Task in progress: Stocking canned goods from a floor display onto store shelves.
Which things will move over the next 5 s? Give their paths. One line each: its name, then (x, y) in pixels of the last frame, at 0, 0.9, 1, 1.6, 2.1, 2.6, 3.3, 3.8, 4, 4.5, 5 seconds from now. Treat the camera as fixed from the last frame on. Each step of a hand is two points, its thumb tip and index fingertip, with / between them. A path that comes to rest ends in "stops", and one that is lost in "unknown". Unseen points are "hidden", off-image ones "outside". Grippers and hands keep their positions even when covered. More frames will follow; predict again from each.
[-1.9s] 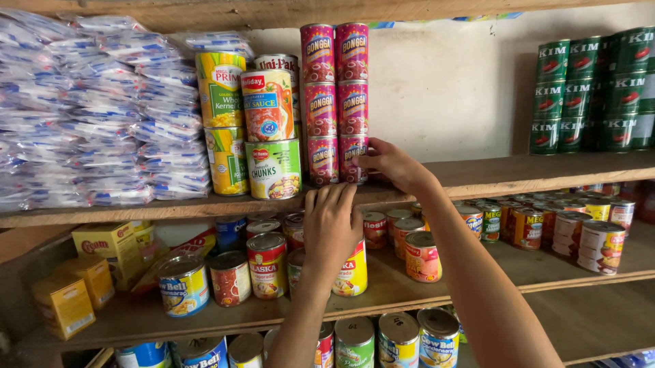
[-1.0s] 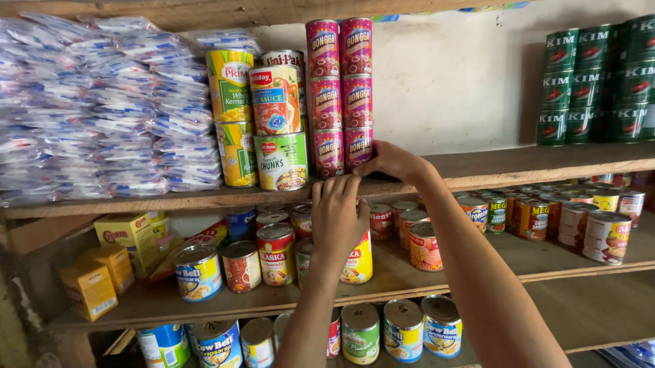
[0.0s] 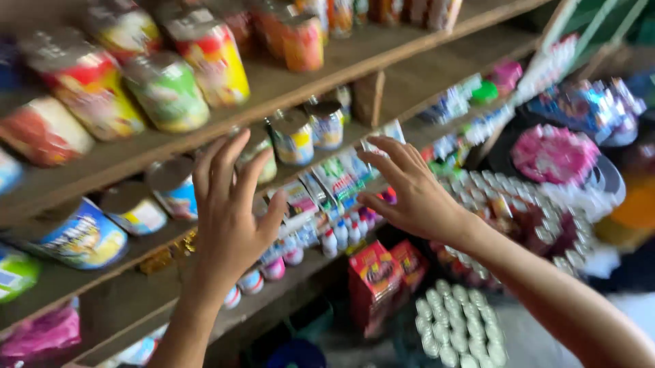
pink Bongga can: hidden hidden hidden hidden hidden hidden (550, 200) (535, 203) (549, 198) (628, 182) (610, 244)
left hand: (281, 191)/(268, 151) outside outside outside outside (576, 252)/(573, 249) (552, 202)/(538, 195) (549, 209)/(532, 203) (557, 200)/(543, 192) (630, 189)/(612, 174) (620, 241)/(584, 238)
right hand: (364, 202)/(361, 157) outside outside outside outside outside outside outside outside (638, 185)/(619, 187) (636, 252)/(610, 246)

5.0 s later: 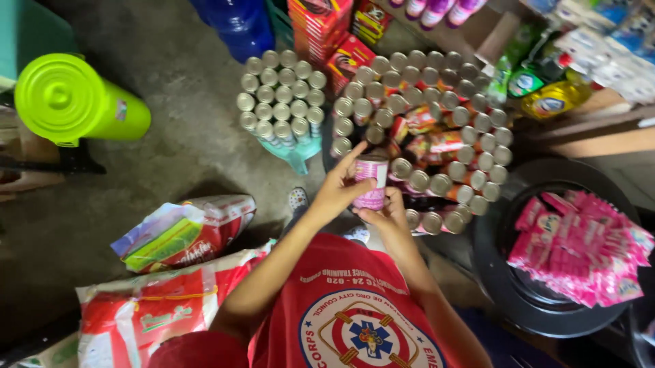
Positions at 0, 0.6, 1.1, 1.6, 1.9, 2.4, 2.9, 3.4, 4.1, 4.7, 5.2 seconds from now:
pink Bongga can: (370, 182) (313, 151) (309, 107) (244, 82) (128, 18) outside outside outside outside outside outside
left hand: (372, 187)/(370, 148) (293, 140)/(301, 110) (300, 158)/(274, 115) (240, 109)/(207, 78) (132, 51)/(104, 16) outside outside outside outside outside outside
right hand: (365, 210)/(374, 191) (319, 167)/(318, 141) (314, 124)/(317, 94) (259, 97)/(264, 76) (128, 29)/(136, 14) outside outside outside outside outside outside

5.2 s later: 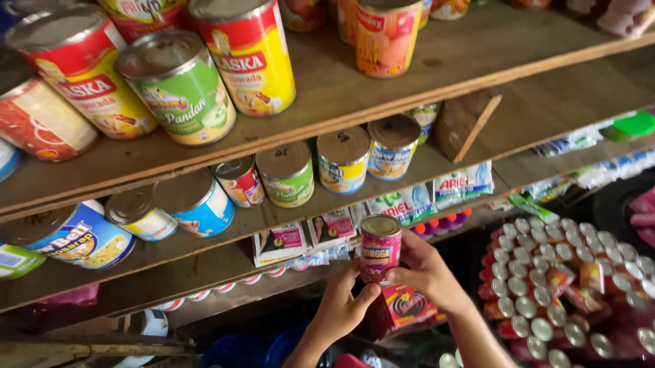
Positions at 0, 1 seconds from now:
pink Bongga can: (380, 249) (404, 243)
left hand: (380, 287)/(378, 264) (403, 282)/(398, 257)
right hand: (386, 276)/(380, 231) (412, 269)/(404, 227)

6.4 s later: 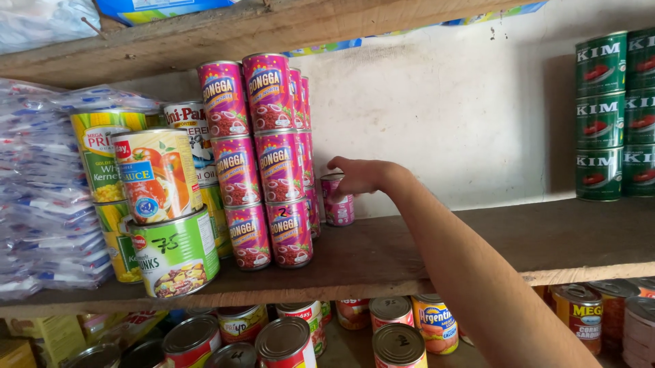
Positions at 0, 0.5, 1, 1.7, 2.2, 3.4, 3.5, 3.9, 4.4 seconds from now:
right hand: (330, 199)/(331, 167) (322, 138)/(340, 128) (361, 203)/(379, 163) unknown

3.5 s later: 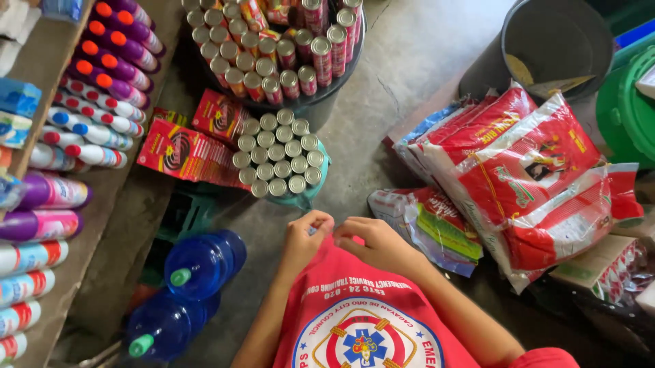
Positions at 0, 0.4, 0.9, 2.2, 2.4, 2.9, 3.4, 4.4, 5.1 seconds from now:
pink Bongga can: hidden hidden hidden outside outside outside outside outside (414, 139)
left hand: (331, 225)/(330, 223) (304, 185)/(305, 187) (353, 98)/(351, 97) outside outside outside outside outside (409, 152)/(388, 141)
right hand: (340, 246)/(341, 241) (322, 203)/(321, 197) (397, 84)/(392, 83) outside outside outside outside outside (380, 152)/(372, 176)

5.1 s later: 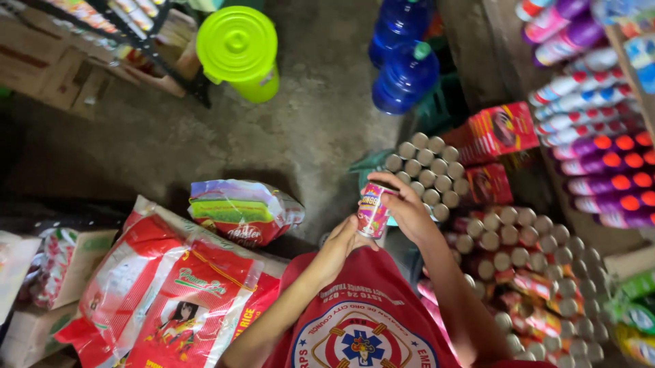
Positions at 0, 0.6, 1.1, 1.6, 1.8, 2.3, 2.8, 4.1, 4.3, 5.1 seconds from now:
pink Bongga can: (375, 210) (348, 58) outside outside outside outside outside hidden hidden hidden
left hand: (353, 216)/(374, 218) (326, 94)/(351, 109) outside/(370, 12) outside outside outside outside unknown
right hand: (382, 196)/(371, 177) (377, 51)/(347, 54) outside outside outside outside outside unknown

